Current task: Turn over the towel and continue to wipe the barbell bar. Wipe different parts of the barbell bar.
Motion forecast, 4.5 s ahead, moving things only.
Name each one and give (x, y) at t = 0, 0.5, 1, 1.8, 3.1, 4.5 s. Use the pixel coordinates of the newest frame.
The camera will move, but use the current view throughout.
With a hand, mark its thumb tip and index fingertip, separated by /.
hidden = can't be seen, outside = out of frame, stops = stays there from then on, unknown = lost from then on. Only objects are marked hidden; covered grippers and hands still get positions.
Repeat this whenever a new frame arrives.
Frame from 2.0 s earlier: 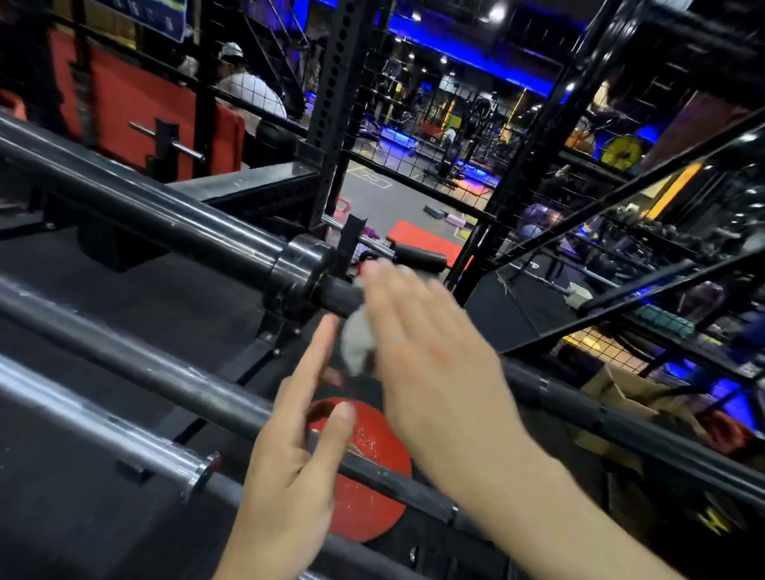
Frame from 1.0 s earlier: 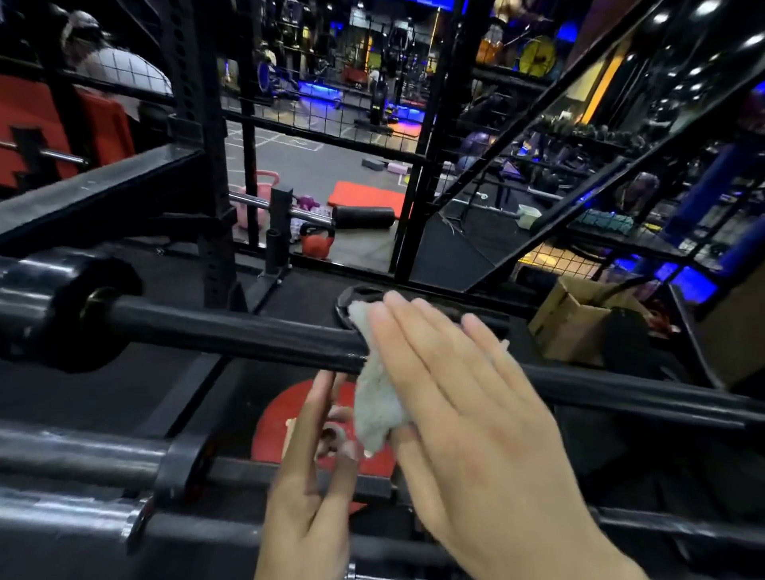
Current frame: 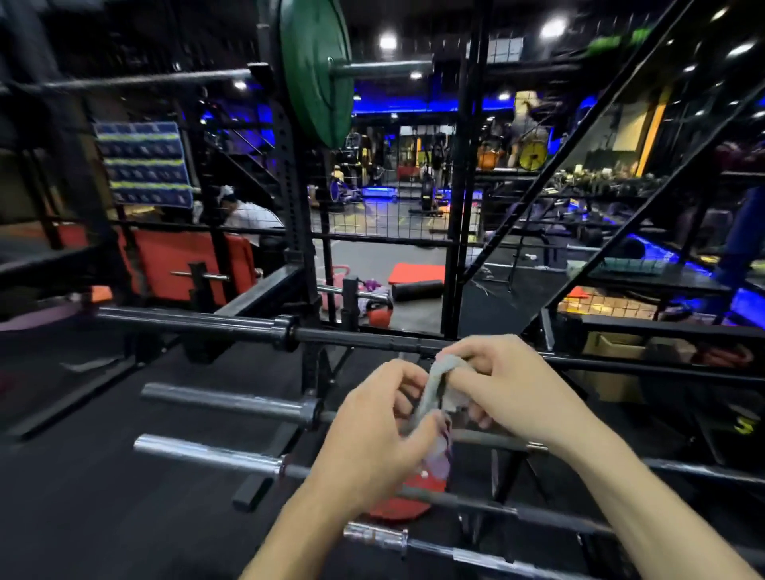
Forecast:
small grey and purple towel: (436, 409) (365, 470) (285, 434) (265, 378) (279, 324) (286, 325)
black barbell bar: (400, 343) (400, 343) (400, 343) (400, 343) (311, 357) (314, 357)
left hand: (444, 418)/(438, 397) (343, 410)/(341, 416) (272, 397)/(278, 406) (251, 365)/(258, 373) (267, 325)/(280, 310) (278, 320)/(289, 315)
right hand: (448, 368)/(432, 371) (427, 410)/(453, 443) (300, 395)/(317, 415) (255, 388)/(265, 393) (274, 341)/(300, 339) (284, 348)/(293, 317)

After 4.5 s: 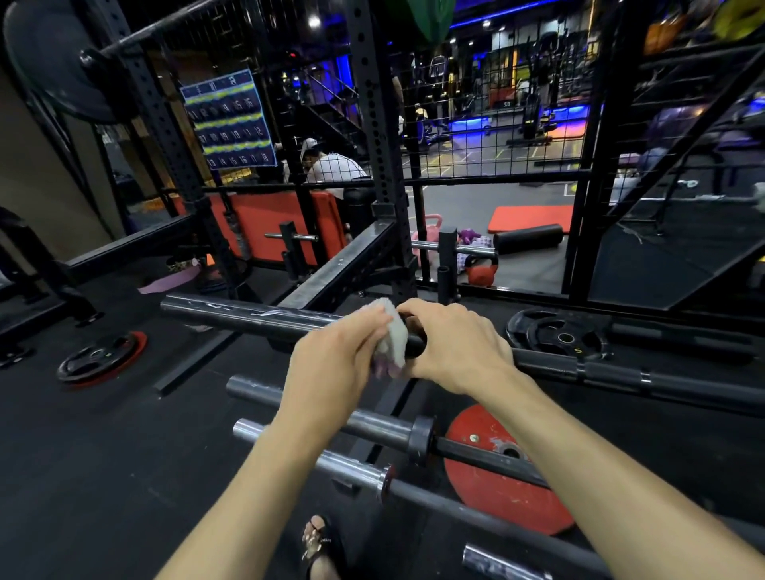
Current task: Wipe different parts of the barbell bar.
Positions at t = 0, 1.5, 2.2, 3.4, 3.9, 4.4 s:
small grey and purple towel: (390, 337) (397, 329) (391, 338) (388, 344) (384, 381) (385, 367)
left hand: (376, 329)/(393, 318) (385, 301)/(400, 309) (375, 336)/(389, 317) (372, 350)/(384, 327) (372, 397)/(381, 366) (367, 373)/(384, 353)
right hand: (387, 369)/(397, 314) (385, 359)/(395, 331) (389, 359)/(395, 323) (390, 353)/(395, 323) (392, 352)/(395, 316) (401, 348)/(399, 310)

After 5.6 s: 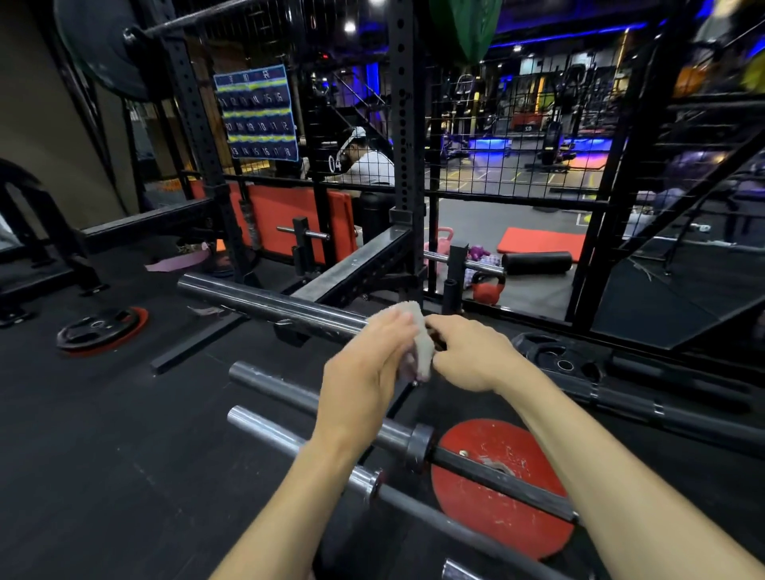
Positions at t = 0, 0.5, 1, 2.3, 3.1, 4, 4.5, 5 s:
small grey and purple towel: (417, 341) (409, 354) (290, 315) (349, 320) (385, 337) (372, 346) (369, 369) (375, 355)
black barbell bar: (438, 341) (433, 343) (421, 347) (416, 343) (404, 347) (413, 349) (421, 347) (425, 347)
left hand: (399, 347)/(416, 323) (396, 366)/(405, 337) (264, 303)/(278, 291) (332, 315)/(350, 305) (369, 324)/(388, 311) (360, 338)/(375, 326) (359, 374)/(369, 352) (366, 359)/(375, 338)
right hand: (428, 357)/(410, 335) (420, 350)/(429, 361) (405, 348)/(411, 351) (401, 306)/(416, 327) (370, 322)/(397, 337) (387, 311)/(389, 346) (392, 298)/(400, 361) (397, 300)/(399, 352)

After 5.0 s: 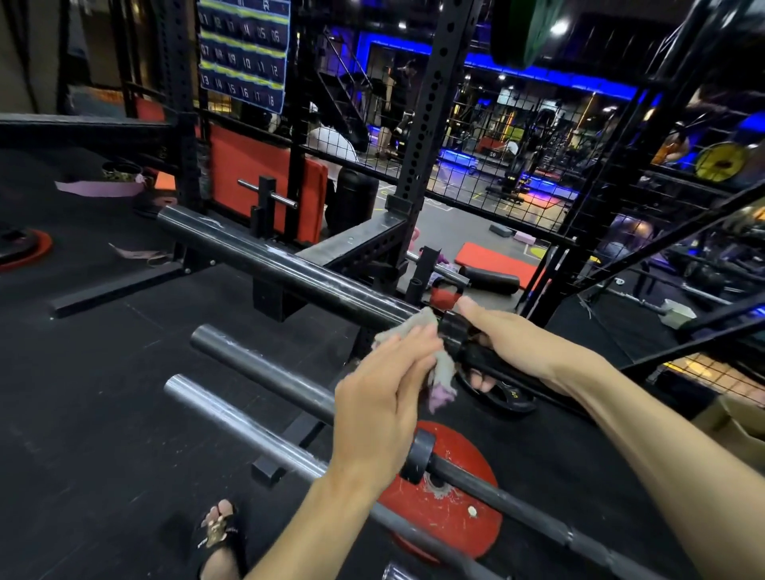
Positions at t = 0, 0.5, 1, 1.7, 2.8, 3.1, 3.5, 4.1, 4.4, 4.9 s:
small grey and purple towel: (435, 356) (430, 366) (389, 301) (411, 392) (360, 289) (383, 301) (399, 305) (392, 319) (349, 288) (392, 309)
black barbell bar: (478, 355) (479, 357) (475, 355) (473, 355) (469, 352) (467, 353) (466, 352) stops
left hand: (423, 359)/(437, 337) (418, 366)/(434, 344) (368, 273)/(383, 256) (395, 385)/(420, 362) (366, 296)/(376, 294) (376, 309)/(385, 308) (408, 335)/(424, 305) (381, 310)/(396, 294) (345, 278)/(352, 264) (379, 301)/(393, 294)
right hand: (455, 297)/(444, 355) (455, 295)/(440, 347) (447, 309)/(442, 329) (446, 311)/(444, 325) (449, 299)/(432, 349) (450, 316)/(448, 330) (451, 305)/(439, 327) (441, 338)/(447, 326) (444, 324)/(447, 328) (437, 328)/(451, 335)

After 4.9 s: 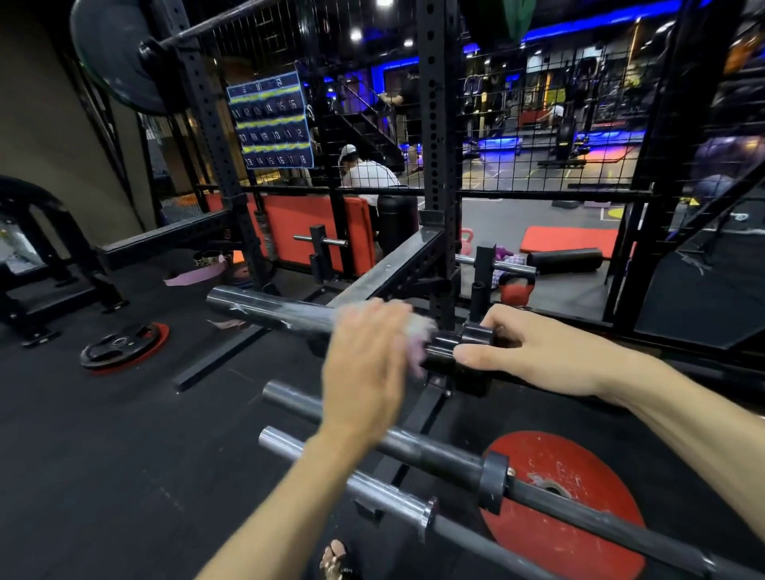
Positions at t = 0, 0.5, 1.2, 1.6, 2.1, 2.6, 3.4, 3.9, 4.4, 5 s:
small grey and purple towel: (414, 336) (427, 340) (369, 305) (382, 328) (380, 326) (336, 317) (396, 339) (413, 336) (399, 330) (329, 309)
left hand: (396, 333)/(413, 320) (408, 342)/(422, 320) (344, 301)/(361, 302) (356, 330)/(379, 310) (369, 336)/(387, 313) (330, 317)/(346, 309) (379, 323)/(396, 320) (392, 317)/(408, 338) (384, 310)/(387, 345) (318, 300)/(323, 329)
right hand: (455, 350)/(482, 350) (456, 359)/(482, 346) (461, 373)/(488, 342) (460, 376)/(488, 341) (467, 332)/(481, 351) (461, 324)/(474, 348) (462, 367)/(484, 344) (470, 373)/(483, 336) (468, 391)/(483, 330) (456, 391)/(469, 325)

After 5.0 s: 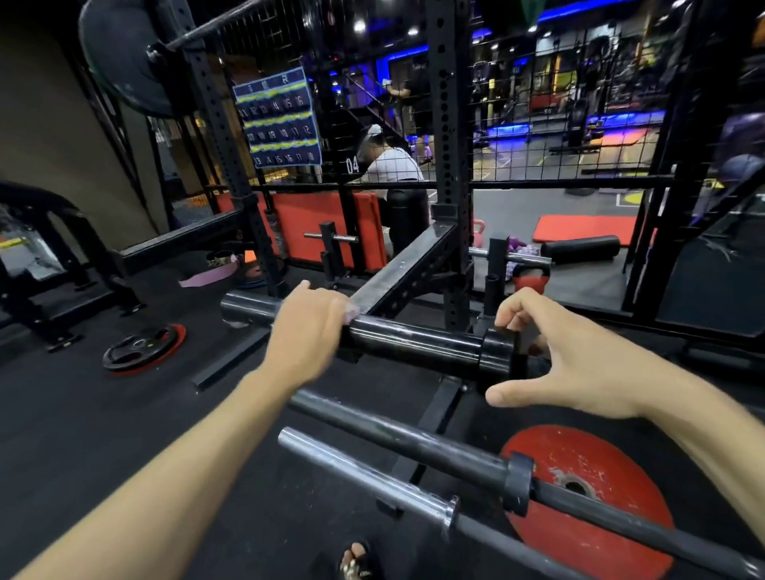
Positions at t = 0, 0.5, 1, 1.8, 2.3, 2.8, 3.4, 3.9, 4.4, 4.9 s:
small grey and purple towel: (348, 311) (307, 311) (414, 336) hidden hidden hidden hidden hidden (227, 314) (90, 473)
black barbell bar: (516, 361) (504, 363) (492, 352) (493, 351) (491, 357) (490, 347) (490, 358) (491, 357) (568, 393) (568, 393)
left hand: (337, 302)/(342, 331) (291, 319)/(300, 327) (401, 320)/(402, 350) (373, 311)/(366, 336) (308, 311)/(322, 314) (316, 297)/(328, 318) (330, 303)/(342, 318) (258, 282)/(264, 310) (196, 251)/(220, 313) (73, 345)/(191, 408)
right hand: (485, 395)/(496, 326) (473, 397)/(502, 343) (463, 354)/(500, 356) (459, 365)/(503, 344) (463, 365)/(502, 339) (460, 359)/(495, 334) (404, 352)/(444, 322) (401, 354)/(449, 335) (393, 360)/(410, 303) (37, 571)/(96, 499)

